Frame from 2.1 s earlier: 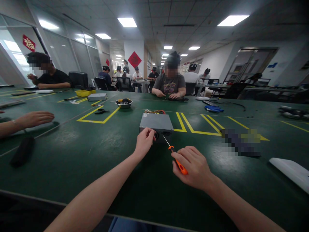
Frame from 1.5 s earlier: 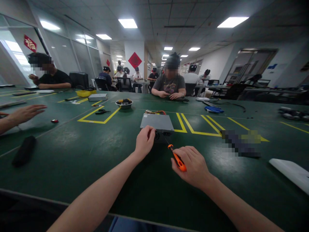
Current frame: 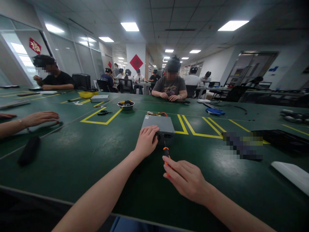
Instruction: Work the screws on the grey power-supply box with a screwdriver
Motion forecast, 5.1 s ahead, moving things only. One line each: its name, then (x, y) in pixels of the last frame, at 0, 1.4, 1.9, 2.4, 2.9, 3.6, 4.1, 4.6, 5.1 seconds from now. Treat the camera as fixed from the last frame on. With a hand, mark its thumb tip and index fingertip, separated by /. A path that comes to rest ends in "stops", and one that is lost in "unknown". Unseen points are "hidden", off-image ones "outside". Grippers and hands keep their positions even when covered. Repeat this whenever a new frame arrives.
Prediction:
orange and black screwdriver: (167, 155) (168, 154) (165, 155) (165, 155) (165, 156) (169, 157) (173, 158) (171, 159) (170, 157)
right hand: (170, 176)/(164, 170) (170, 174)/(164, 164) (168, 177)/(161, 166) (168, 177)/(160, 165) (162, 180)/(160, 164) (169, 165)/(170, 165) (172, 157)/(174, 156) (169, 154)/(166, 160) (170, 153)/(166, 158)

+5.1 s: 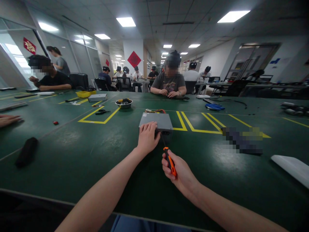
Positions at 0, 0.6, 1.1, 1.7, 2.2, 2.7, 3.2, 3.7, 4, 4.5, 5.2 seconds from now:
orange and black screwdriver: (168, 155) (183, 158) (181, 157) (179, 156) (180, 155) (179, 156) (177, 155) (178, 156) (178, 155) stops
right hand: (168, 150)/(164, 156) (181, 153)/(179, 160) (177, 154)/(180, 159) (175, 151)/(177, 156) (176, 151)/(179, 155) (176, 152)/(177, 155) (176, 150)/(174, 153) (177, 151)/(174, 153) (177, 150)/(174, 154) (176, 150)/(174, 154) (175, 149)/(170, 152)

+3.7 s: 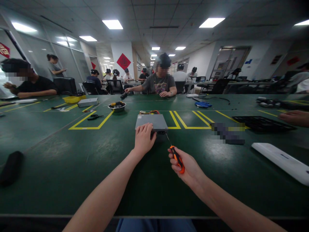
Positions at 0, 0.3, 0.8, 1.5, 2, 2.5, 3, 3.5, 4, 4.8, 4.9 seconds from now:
orange and black screwdriver: (175, 153) (175, 152) (174, 152) (173, 152) (173, 152) (175, 153) (182, 142) (182, 139) (182, 145) (177, 149) (178, 149)
right hand: (173, 149)/(170, 151) (173, 148)/(171, 151) (172, 148)/(171, 151) (172, 147)/(167, 150) (171, 147)/(169, 151) (175, 149)/(173, 151) (185, 146)/(189, 141) (184, 145)/(186, 140) (182, 153)/(181, 156) (177, 156)/(176, 159) (178, 157)/(178, 160)

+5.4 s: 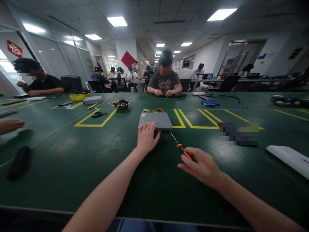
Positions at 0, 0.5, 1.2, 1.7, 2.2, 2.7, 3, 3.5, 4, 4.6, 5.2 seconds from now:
orange and black screwdriver: (182, 150) (182, 151) (181, 151) (182, 152) (180, 152) (178, 153) (183, 150) (179, 151) (177, 153) (178, 150) (172, 151)
right hand: (182, 163)/(182, 160) (182, 170)/(179, 159) (181, 169)/(178, 158) (183, 160)/(181, 158) (181, 163)/(180, 158) (180, 168)/(175, 158) (184, 160)/(181, 157) (180, 164)/(179, 158) (182, 164)/(174, 158) (177, 157)/(179, 159) (172, 157)/(172, 159)

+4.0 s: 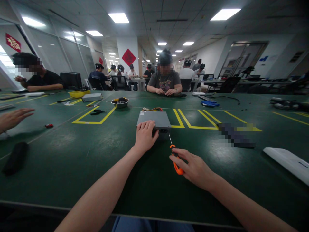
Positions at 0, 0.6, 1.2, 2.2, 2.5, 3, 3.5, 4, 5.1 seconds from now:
orange and black screwdriver: (174, 152) (175, 150) (169, 150) (166, 150) (162, 151) (164, 151) (164, 150) (165, 150) (163, 151)
right hand: (179, 163)/(171, 157) (174, 156)/(176, 158) (169, 156)/(169, 158) (163, 172)/(165, 154) (166, 172)/(158, 159) (166, 174)/(161, 162) (167, 174)/(161, 161) (166, 179)/(166, 163) (164, 174)/(163, 163)

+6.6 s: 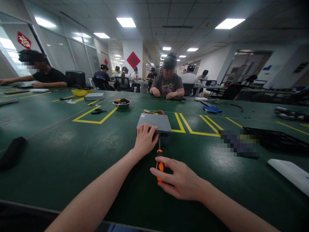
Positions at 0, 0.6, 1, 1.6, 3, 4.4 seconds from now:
right hand: (161, 182)/(153, 170) (160, 180)/(158, 168) (160, 181)/(158, 167) (163, 176)/(165, 166) (161, 179)/(162, 168) (161, 181)/(161, 168)

